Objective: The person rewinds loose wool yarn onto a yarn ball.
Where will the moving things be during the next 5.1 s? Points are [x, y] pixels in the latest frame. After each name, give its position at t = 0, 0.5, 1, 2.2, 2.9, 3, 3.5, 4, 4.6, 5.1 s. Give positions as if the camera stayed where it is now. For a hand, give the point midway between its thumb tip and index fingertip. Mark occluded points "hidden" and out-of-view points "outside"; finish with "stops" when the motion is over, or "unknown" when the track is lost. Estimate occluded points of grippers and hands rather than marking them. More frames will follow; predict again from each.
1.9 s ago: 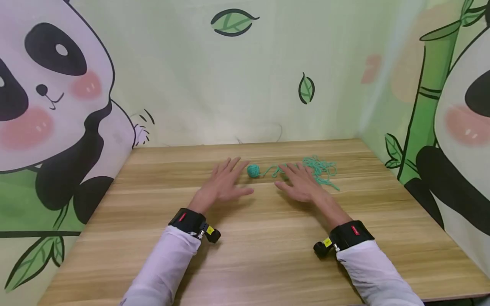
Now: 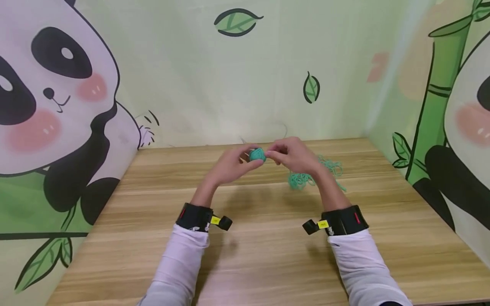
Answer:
teal yarn ball: [258, 156] [258, 140] [255, 135] [261, 151] [265, 150] [266, 149] [269, 152] stops
left hand: [259, 156] [260, 143] [255, 136] [259, 152] [261, 148] [261, 148] [264, 153] [264, 155] stops
right hand: [263, 157] [266, 146] [272, 147] [282, 151] [279, 150] [280, 150] [278, 150] [278, 149] stops

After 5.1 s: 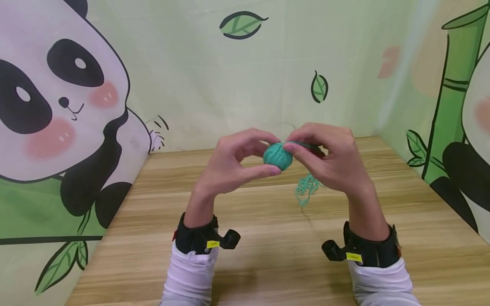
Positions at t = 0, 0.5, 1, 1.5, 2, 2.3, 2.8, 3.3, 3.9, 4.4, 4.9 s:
teal yarn ball: [278, 156] [280, 159] [281, 160] [273, 142] [263, 131] [264, 132] [266, 133] [275, 146] [281, 158] [280, 157] [275, 148]
left hand: [272, 160] [275, 161] [273, 162] [264, 145] [257, 134] [258, 135] [261, 137] [268, 150] [272, 161] [270, 160] [266, 152]
right hand: [282, 148] [281, 146] [277, 144] [271, 149] [263, 158] [266, 157] [273, 149] [281, 144] [282, 141] [277, 141] [271, 150]

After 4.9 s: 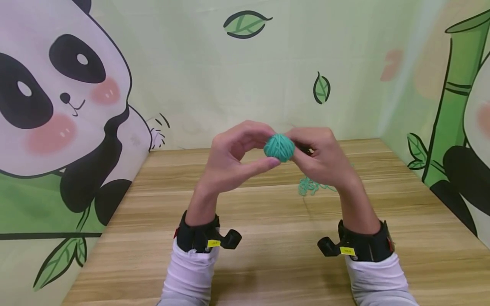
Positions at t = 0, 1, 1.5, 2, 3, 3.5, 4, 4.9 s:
teal yarn ball: [279, 148] [270, 132] [269, 131] [263, 124] [280, 148] [286, 160] [285, 157] [272, 133]
left hand: [270, 152] [263, 136] [262, 135] [258, 128] [274, 152] [277, 163] [275, 159] [264, 137]
right hand: [275, 150] [271, 158] [276, 155] [274, 162] [282, 147] [285, 145] [280, 144] [272, 161]

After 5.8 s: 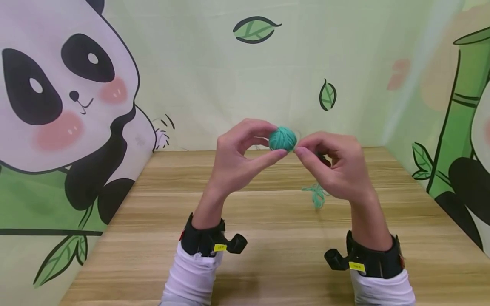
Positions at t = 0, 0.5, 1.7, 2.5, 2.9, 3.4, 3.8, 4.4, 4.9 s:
teal yarn ball: [283, 140] [290, 153] [298, 167] [286, 142] [281, 134] [282, 138] [288, 149] [296, 165] [296, 162]
left hand: [275, 144] [282, 156] [287, 168] [275, 145] [273, 138] [274, 141] [281, 152] [286, 166] [285, 164]
right hand: [291, 153] [294, 150] [292, 150] [281, 160] [280, 165] [285, 159] [292, 152] [297, 148] [289, 145]

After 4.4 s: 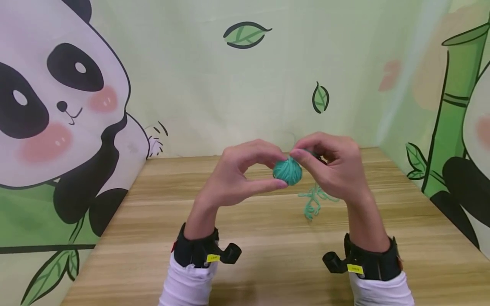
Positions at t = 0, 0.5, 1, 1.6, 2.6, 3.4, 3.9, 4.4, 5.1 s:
teal yarn ball: [288, 171] [288, 168] [280, 153] [274, 141] [279, 148] [290, 169] [289, 166] [281, 155] [272, 139]
left hand: [278, 172] [277, 170] [271, 155] [265, 146] [273, 152] [280, 171] [278, 169] [272, 157] [263, 143]
right hand: [288, 154] [280, 151] [277, 162] [273, 169] [286, 157] [290, 152] [284, 152] [279, 163] [273, 168]

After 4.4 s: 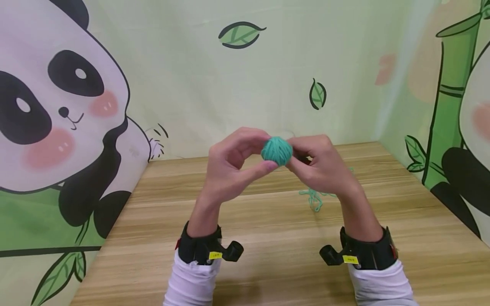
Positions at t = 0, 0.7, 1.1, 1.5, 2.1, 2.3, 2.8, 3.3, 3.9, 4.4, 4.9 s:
teal yarn ball: [276, 151] [267, 137] [268, 136] [270, 137] [273, 141] [275, 144] [279, 152] [286, 164] [288, 165] [285, 161] [283, 160]
left hand: [267, 154] [259, 141] [260, 140] [262, 142] [266, 145] [267, 148] [271, 155] [276, 166] [277, 167] [275, 164] [273, 162]
right hand: [275, 160] [270, 165] [270, 164] [272, 160] [277, 153] [278, 153] [283, 150] [284, 148] [284, 145] [280, 145] [279, 147]

